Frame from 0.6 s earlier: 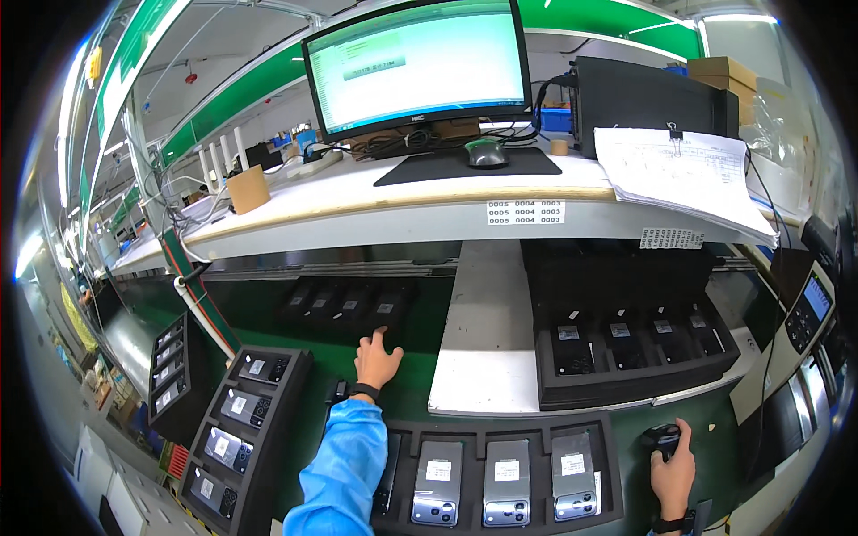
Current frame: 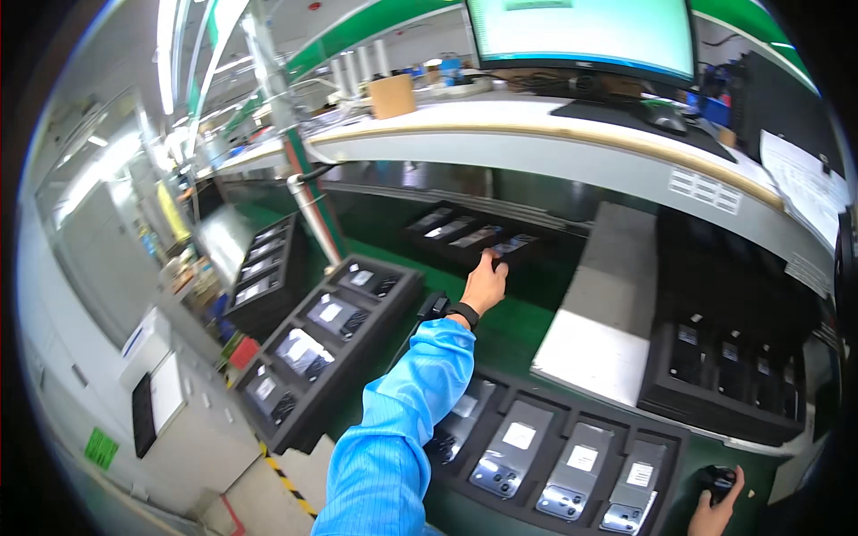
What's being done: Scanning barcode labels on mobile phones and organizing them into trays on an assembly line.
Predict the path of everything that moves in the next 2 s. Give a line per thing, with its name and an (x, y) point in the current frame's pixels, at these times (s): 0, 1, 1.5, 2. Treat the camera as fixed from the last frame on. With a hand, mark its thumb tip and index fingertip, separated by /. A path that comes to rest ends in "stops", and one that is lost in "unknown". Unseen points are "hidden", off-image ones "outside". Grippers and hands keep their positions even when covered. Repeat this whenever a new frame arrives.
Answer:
black foam tray of phones: (472, 236) (297, 333) (316, 350) (316, 350)
left hand: (504, 263)/(495, 259) (194, 365)/(201, 355) (369, 353)/(373, 345) (594, 448)/(604, 431)

